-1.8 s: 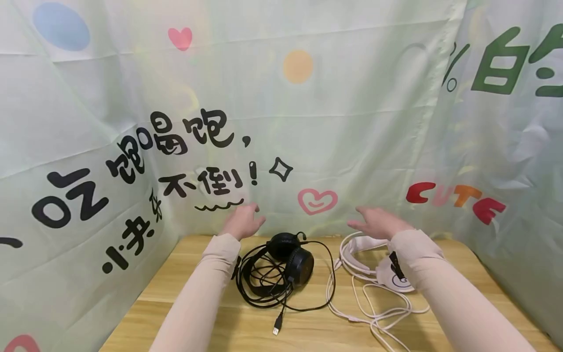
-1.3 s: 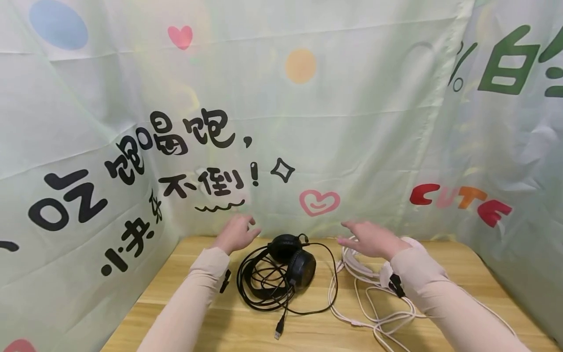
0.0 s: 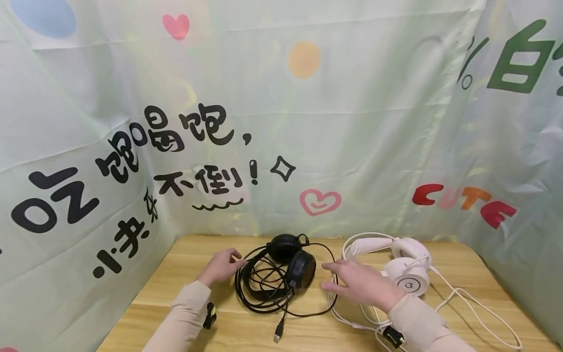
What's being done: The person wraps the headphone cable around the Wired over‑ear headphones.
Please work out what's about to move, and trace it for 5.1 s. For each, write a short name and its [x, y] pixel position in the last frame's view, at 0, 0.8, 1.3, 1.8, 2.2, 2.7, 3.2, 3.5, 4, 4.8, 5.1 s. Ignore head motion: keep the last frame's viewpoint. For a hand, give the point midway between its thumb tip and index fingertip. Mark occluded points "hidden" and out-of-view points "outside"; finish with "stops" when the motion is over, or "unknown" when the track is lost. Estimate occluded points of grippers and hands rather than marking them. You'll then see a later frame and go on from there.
left hand: [247, 263] [246, 271] [245, 273] [247, 287] [253, 291] [249, 286] [245, 275] [245, 274] [246, 271] [249, 276] [252, 267]
right hand: [327, 279] [316, 290] [314, 295] [314, 300] [315, 303] [315, 304] [315, 305] [315, 305] [316, 307] stops

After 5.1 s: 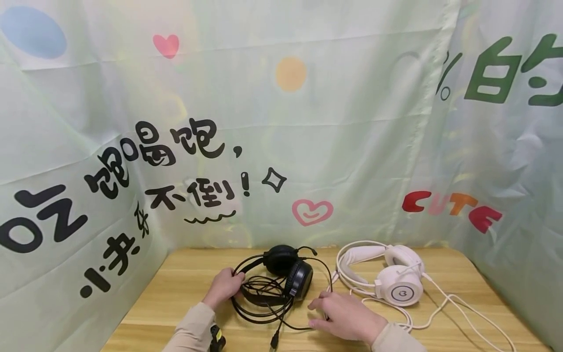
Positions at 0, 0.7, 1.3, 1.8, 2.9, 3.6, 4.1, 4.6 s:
black wired over-ear headphones: [274, 283] [271, 281] [267, 277] [264, 269] [269, 253] [275, 253] [276, 254] [278, 258]
left hand: [245, 280] [245, 270] [241, 259] [234, 252] [236, 238] [241, 237] [244, 239] [246, 241]
right hand: [314, 320] [313, 321] [313, 324] [314, 325] [301, 323] [295, 317] [296, 316] [298, 309]

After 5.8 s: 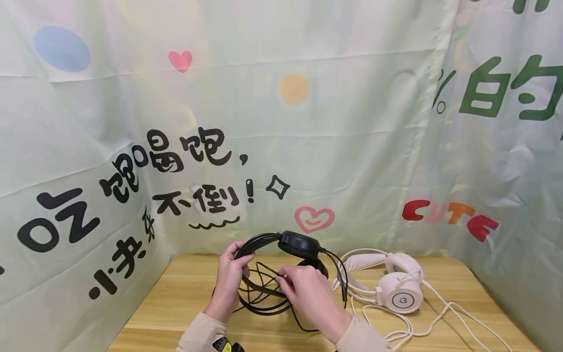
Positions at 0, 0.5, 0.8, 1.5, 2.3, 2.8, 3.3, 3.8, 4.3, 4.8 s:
black wired over-ear headphones: [281, 267] [282, 267] [281, 267] [276, 260] [273, 259] [272, 259] [269, 266] [268, 269] stops
left hand: [256, 252] [256, 252] [256, 252] [245, 245] [241, 244] [239, 245] [238, 250] [236, 253] stops
right hand: [281, 280] [280, 277] [279, 281] [291, 309] [306, 322] [303, 322] [306, 307] [310, 297] [321, 284] [326, 275]

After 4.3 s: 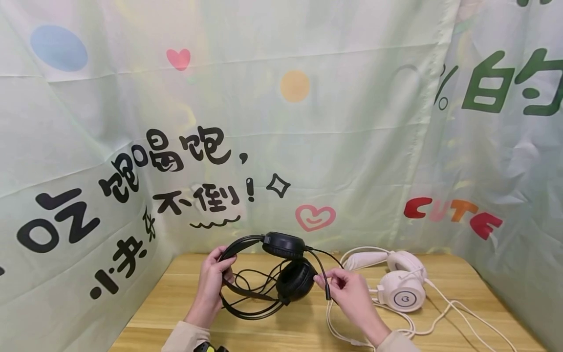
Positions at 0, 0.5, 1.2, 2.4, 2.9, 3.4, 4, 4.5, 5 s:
left hand: [239, 255] [235, 255] [233, 254] [247, 258] [249, 259] [246, 260] [234, 265] [237, 263] [227, 261]
right hand: [322, 283] [327, 274] [333, 283] [307, 262] [312, 256] [311, 254] [304, 261] [304, 263] [299, 266]

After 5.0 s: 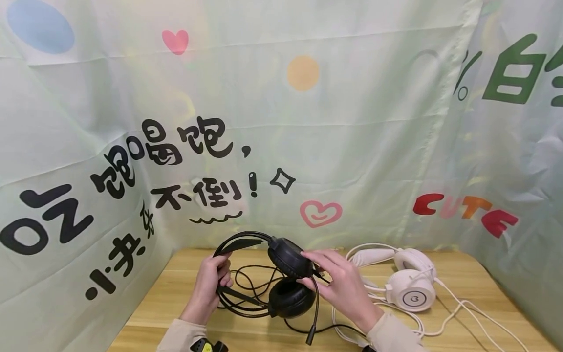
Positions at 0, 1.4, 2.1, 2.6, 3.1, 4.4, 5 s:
black wired over-ear headphones: [270, 275] [257, 286] [264, 297] [270, 302] [275, 309] [268, 290] [260, 273]
left hand: [229, 261] [212, 267] [229, 275] [236, 279] [252, 286] [247, 270] [232, 259]
right hand: [306, 268] [351, 297] [340, 273] [315, 263] [293, 257] [274, 240] [268, 240]

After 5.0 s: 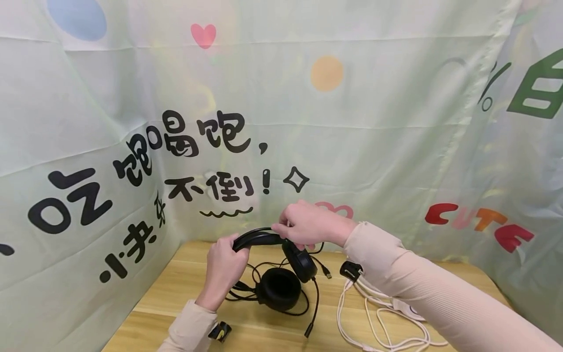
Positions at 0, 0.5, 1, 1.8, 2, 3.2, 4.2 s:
black wired over-ear headphones: [271, 270] [260, 261] [254, 249] [254, 242] [255, 240] [259, 233] [270, 239]
left hand: [244, 254] [234, 249] [226, 241] [222, 235] [222, 233] [219, 236] [230, 240]
right hand: [283, 237] [266, 248] [267, 259] [267, 287] [267, 294] [281, 306] [301, 306]

